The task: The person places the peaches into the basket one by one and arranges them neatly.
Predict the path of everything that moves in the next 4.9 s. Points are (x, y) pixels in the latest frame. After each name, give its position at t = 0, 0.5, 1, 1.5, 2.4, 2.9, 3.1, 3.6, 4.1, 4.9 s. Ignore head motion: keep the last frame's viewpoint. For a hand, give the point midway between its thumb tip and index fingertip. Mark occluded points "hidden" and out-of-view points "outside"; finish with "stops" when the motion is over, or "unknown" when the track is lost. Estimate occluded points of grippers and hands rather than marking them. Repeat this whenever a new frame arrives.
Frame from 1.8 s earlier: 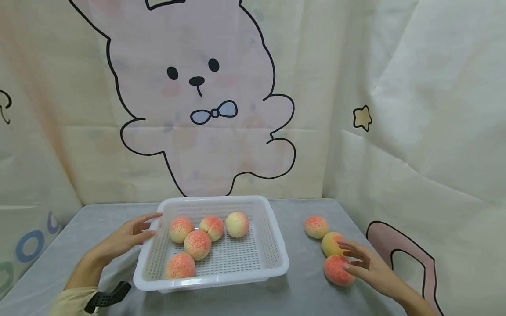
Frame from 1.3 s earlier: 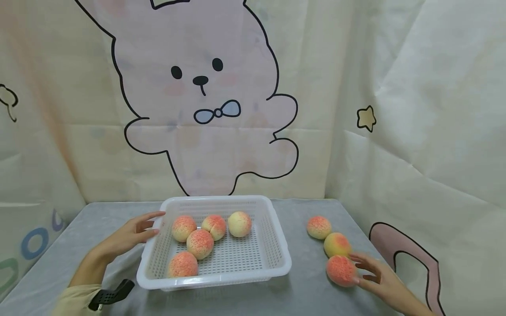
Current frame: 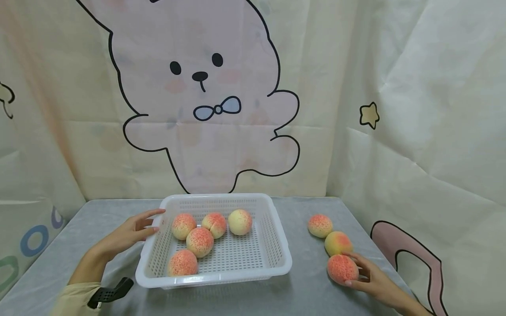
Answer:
large red-pink peach: (343, 269) (343, 268) (338, 257) (319, 242) (282, 230) (264, 233) (256, 233) (241, 234) (227, 240) (213, 260)
right hand: (348, 266) (348, 265) (344, 252) (326, 240) (288, 228) (269, 230) (260, 231) (244, 230) (229, 238) (216, 258)

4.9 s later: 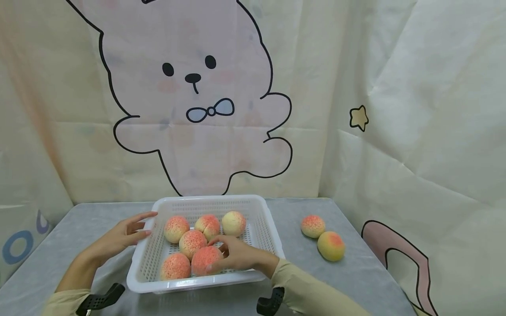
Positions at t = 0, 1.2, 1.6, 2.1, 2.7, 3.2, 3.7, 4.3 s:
right hand: (210, 260) (206, 262) (207, 262) (208, 259) (220, 244) (238, 226) (260, 219) (290, 215)

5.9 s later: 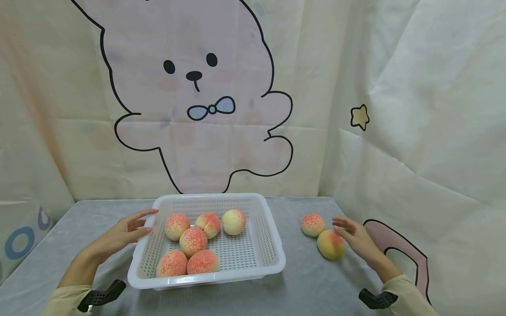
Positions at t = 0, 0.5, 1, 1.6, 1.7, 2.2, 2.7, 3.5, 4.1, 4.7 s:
yellow peach with red blush: (331, 245) (331, 245) (331, 245) (331, 244) (332, 244) (330, 237) (316, 231) (290, 226) (274, 227) (259, 227)
right hand: (337, 225) (336, 237) (335, 240) (335, 240) (336, 240) (333, 232) (320, 227) (294, 223) (277, 224) (261, 224)

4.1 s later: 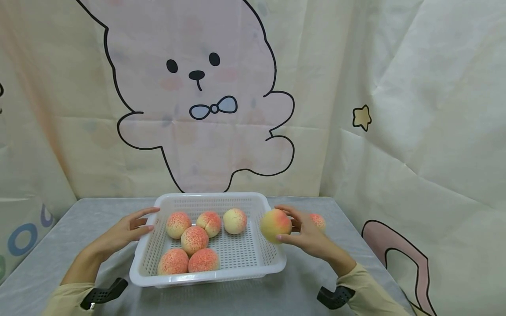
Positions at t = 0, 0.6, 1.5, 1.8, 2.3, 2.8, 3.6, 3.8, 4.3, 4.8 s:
yellow peach with red blush: (276, 226) (261, 227) (242, 231) (238, 233) (229, 234) (226, 236) (224, 241) stops
right hand: (278, 224) (262, 224) (243, 227) (238, 229) (229, 229) (225, 232) (223, 237) (223, 238) (223, 238) (219, 241)

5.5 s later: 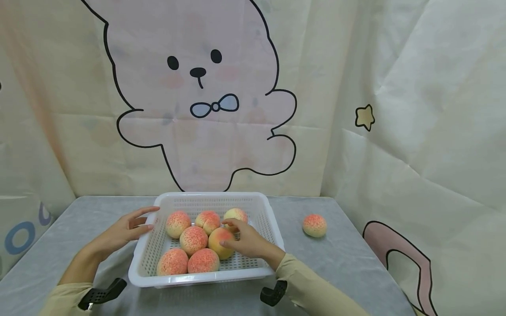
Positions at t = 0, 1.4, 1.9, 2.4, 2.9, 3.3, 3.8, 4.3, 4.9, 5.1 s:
right hand: (223, 234) (227, 228) (237, 225) (251, 218) (268, 207) (283, 205) (305, 203) (317, 207) (318, 219) (318, 221)

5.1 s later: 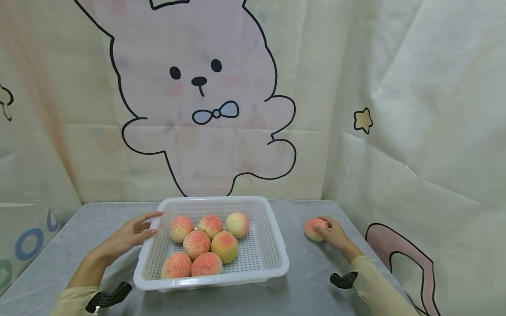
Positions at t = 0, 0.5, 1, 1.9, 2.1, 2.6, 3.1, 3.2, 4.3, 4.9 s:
pink speckled peach: (316, 229) (316, 231) (316, 231) (316, 231) (315, 227) (307, 219) (299, 214) (296, 214) (280, 218) (272, 225)
right hand: (320, 224) (318, 228) (319, 228) (319, 226) (317, 222) (309, 215) (301, 211) (298, 211) (281, 217) (273, 224)

